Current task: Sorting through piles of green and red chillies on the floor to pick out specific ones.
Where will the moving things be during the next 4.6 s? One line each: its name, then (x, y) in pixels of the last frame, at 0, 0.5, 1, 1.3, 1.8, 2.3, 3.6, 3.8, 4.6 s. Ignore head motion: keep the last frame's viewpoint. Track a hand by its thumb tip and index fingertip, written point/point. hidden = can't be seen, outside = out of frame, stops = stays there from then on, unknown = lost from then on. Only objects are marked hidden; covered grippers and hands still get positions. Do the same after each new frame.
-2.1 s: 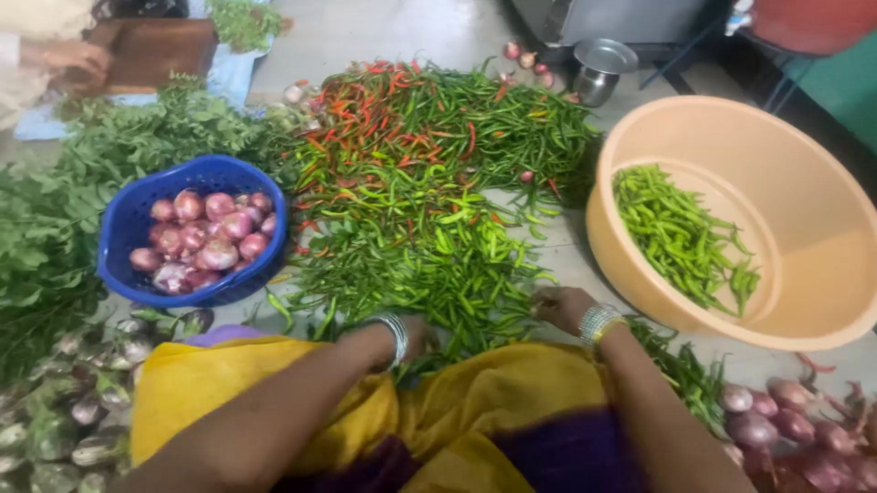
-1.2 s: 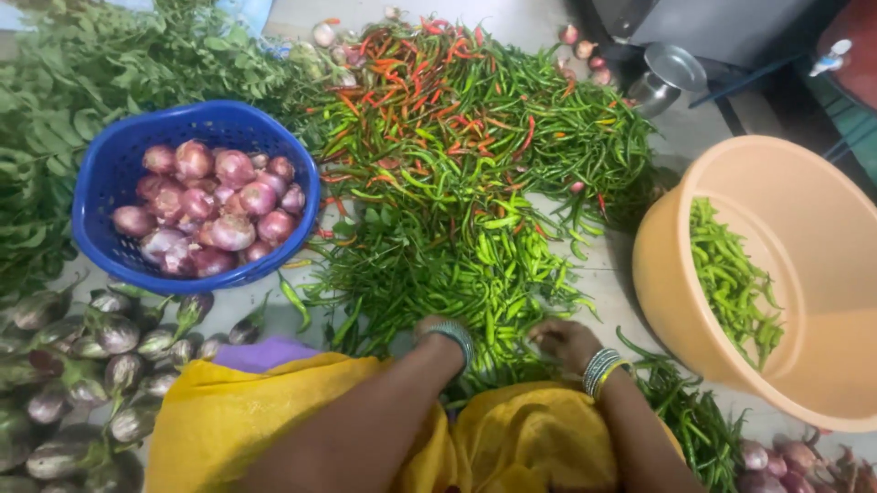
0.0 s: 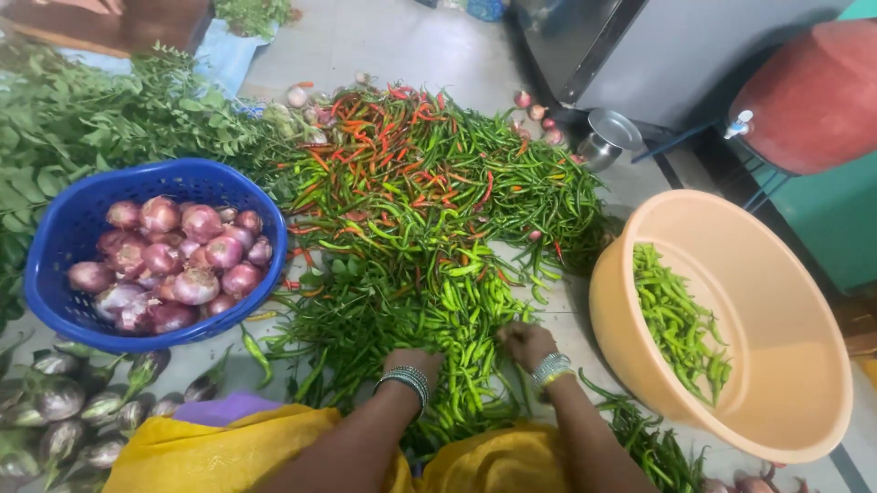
bunch of dark green chillies: hidden hidden hidden hidden hidden (547, 334) hidden hidden (578, 377)
pile of light green chillies: (469, 342) (471, 350) (476, 362) (467, 378) (449, 366) (480, 369) (481, 364) (482, 358) (503, 343)
left hand: (427, 371)/(433, 359) (438, 311)/(442, 305) (472, 310)/(463, 311) (444, 322)/(452, 315) (407, 307)/(398, 305) (450, 333)/(442, 326) (422, 319)/(425, 306) (422, 315)/(428, 305) (518, 421)/(521, 413)
right hand: (502, 336)/(501, 334) (499, 349)/(500, 338) (483, 312)/(494, 309) (484, 331)/(492, 326) (480, 322)/(481, 312) (548, 310)/(540, 321) (498, 363)/(491, 346) (457, 376)/(446, 359) (587, 353)/(575, 353)

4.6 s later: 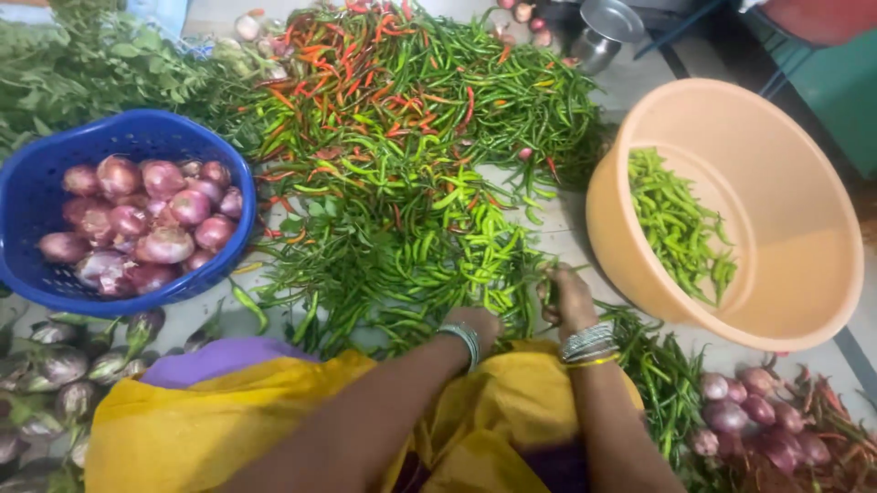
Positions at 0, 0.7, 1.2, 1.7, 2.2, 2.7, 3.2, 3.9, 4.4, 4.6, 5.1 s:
bunch of dark green chillies: (547, 293) hidden hidden hidden hidden hidden hidden hidden hidden hidden (507, 330)
pile of light green chillies: (466, 267) (460, 280) (415, 301) (418, 328) (418, 328) (438, 315) (437, 319) (414, 287) (432, 295) stops
left hand: (489, 343)/(493, 335) (417, 366)/(419, 362) (373, 415)/(371, 408) (437, 411)/(434, 399) (426, 403)/(424, 391) (430, 388)/(425, 383) (390, 346)/(388, 346) (361, 324)/(356, 316) (326, 330)/(332, 306) (356, 316)/(354, 303) (364, 333)/(365, 329)
right hand: (555, 267)/(543, 270) (506, 296)/(505, 291) (483, 286)/(495, 282) (513, 291)/(524, 291) (495, 327)/(502, 306) (502, 333)/(502, 326) (476, 364)/(465, 343) (452, 338)/(453, 313) (413, 346)/(424, 328) (419, 335)/(430, 320) (507, 278)/(509, 301)

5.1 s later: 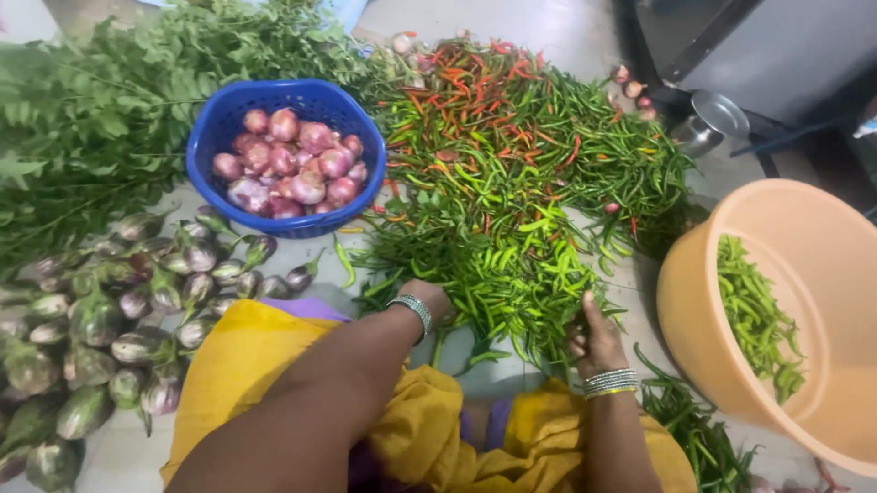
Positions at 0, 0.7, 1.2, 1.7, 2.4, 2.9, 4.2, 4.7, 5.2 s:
bunch of dark green chillies: (573, 342) (504, 344) (506, 343) (571, 350) (501, 343) (435, 301) (446, 306) (545, 351) (490, 345)
pile of light green chillies: (518, 285) (536, 284) (533, 286) (520, 287) (535, 285) (510, 288) stops
left hand: (436, 312)/(435, 310) (480, 326)/(456, 329) (474, 291)/(462, 305) (433, 313)/(426, 301) (423, 302)/(416, 272) (433, 252)/(421, 248) (413, 284)/(397, 278) (427, 290)/(420, 290) (430, 247)/(446, 262)
right hand: (587, 295)/(581, 317) (508, 313)/(499, 330) (525, 313)/(505, 317) (580, 316)/(577, 330) (503, 316)/(496, 313) (424, 311)/(427, 296) (441, 311)/(447, 286) (542, 318)/(542, 322) (485, 336)/(496, 319)

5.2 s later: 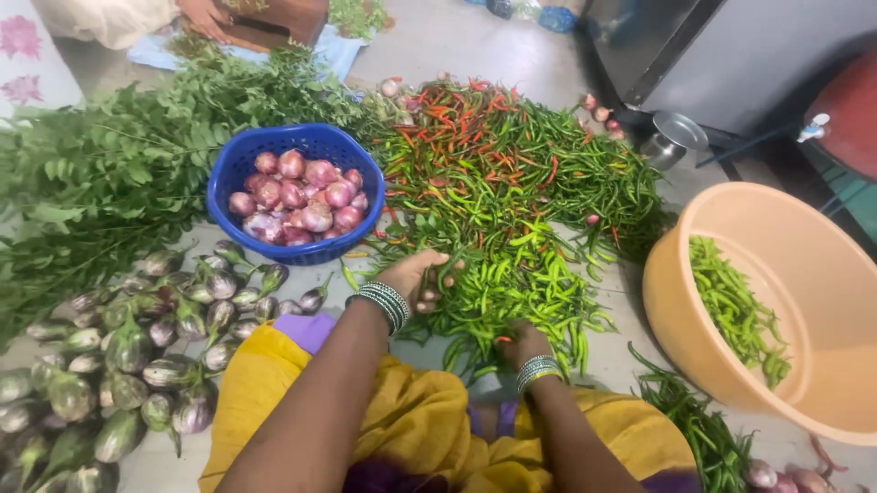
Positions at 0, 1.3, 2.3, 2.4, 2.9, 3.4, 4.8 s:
bunch of dark green chillies: (502, 348) (582, 337) (545, 362) (541, 367) (525, 358) (540, 324) (527, 335)
left hand: (444, 255)/(459, 268) (439, 296)/(428, 290) (451, 298)/(431, 289) (451, 298)/(430, 289) (450, 299)/(433, 289) (452, 300)/(433, 289) (456, 294)/(436, 287)
right hand: (496, 340)/(505, 324) (583, 301)/(583, 305) (539, 362)/(544, 351) (537, 372)/(540, 360) (518, 363)/(523, 354) (526, 327)/(532, 314) (517, 338)/(517, 337)

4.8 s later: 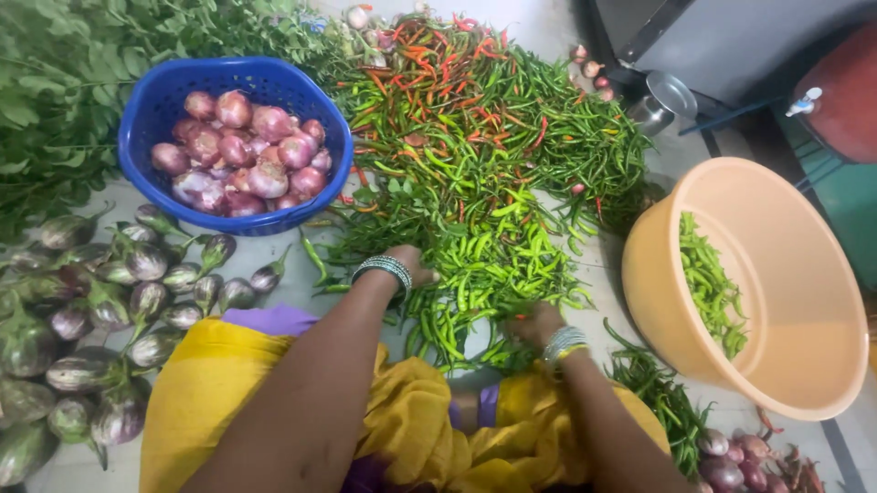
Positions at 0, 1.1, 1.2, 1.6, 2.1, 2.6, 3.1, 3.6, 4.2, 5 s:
bunch of dark green chillies: (513, 326) (509, 338) (516, 337) (493, 326) (470, 314) (450, 298) (640, 363) (780, 457) (682, 419) (682, 419)
pile of light green chillies: (496, 277) (492, 278) (491, 281) (501, 271) (506, 266) (514, 292) stops
left hand: (438, 281)/(415, 269) (444, 275)/(418, 263) (445, 275)/(417, 264) (457, 291)/(453, 280) (467, 277)/(452, 280) (473, 263)/(464, 269) (651, 340)/(644, 343) (771, 438)/(761, 436) (736, 427)/(710, 404) (455, 327)/(449, 318)
right hand: (502, 330)/(501, 326) (498, 338)/(498, 322) (510, 336)/(511, 334) (490, 303)/(489, 312) (469, 288)/(469, 302) (451, 285)/(445, 283) (609, 364)/(615, 374) (776, 474)/(778, 452) (762, 447)/(810, 444) (529, 351)/(538, 331)

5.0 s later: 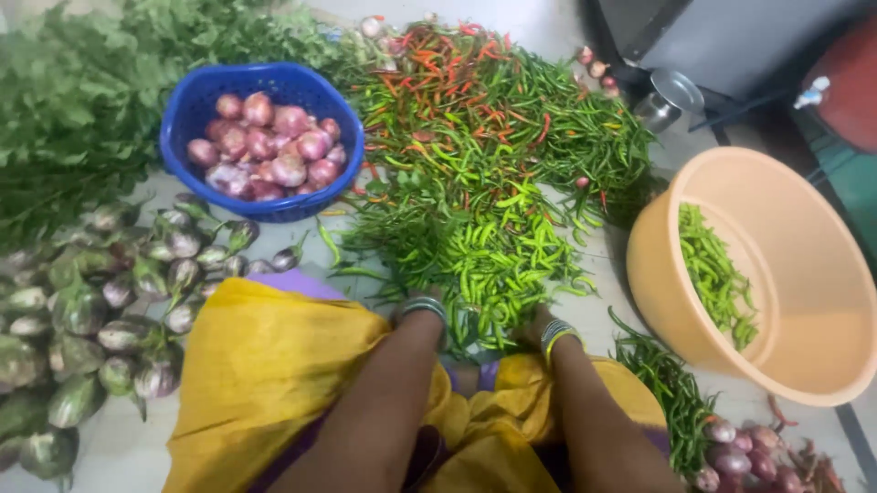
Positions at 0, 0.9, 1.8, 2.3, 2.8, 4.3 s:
pile of light green chillies: (496, 274) (488, 267) (482, 287) (471, 280) (459, 275) (477, 257)
left hand: (437, 306)/(433, 299) (437, 287)/(442, 263) (444, 289)/(448, 266) (397, 340)/(393, 319) (394, 276)/(393, 267) (426, 323)/(425, 312)
right hand: (516, 337)/(526, 319) (459, 334)/(464, 295) (489, 353)/(480, 341) (480, 336)/(475, 331) (482, 345)/(478, 343) (502, 321)/(502, 312)

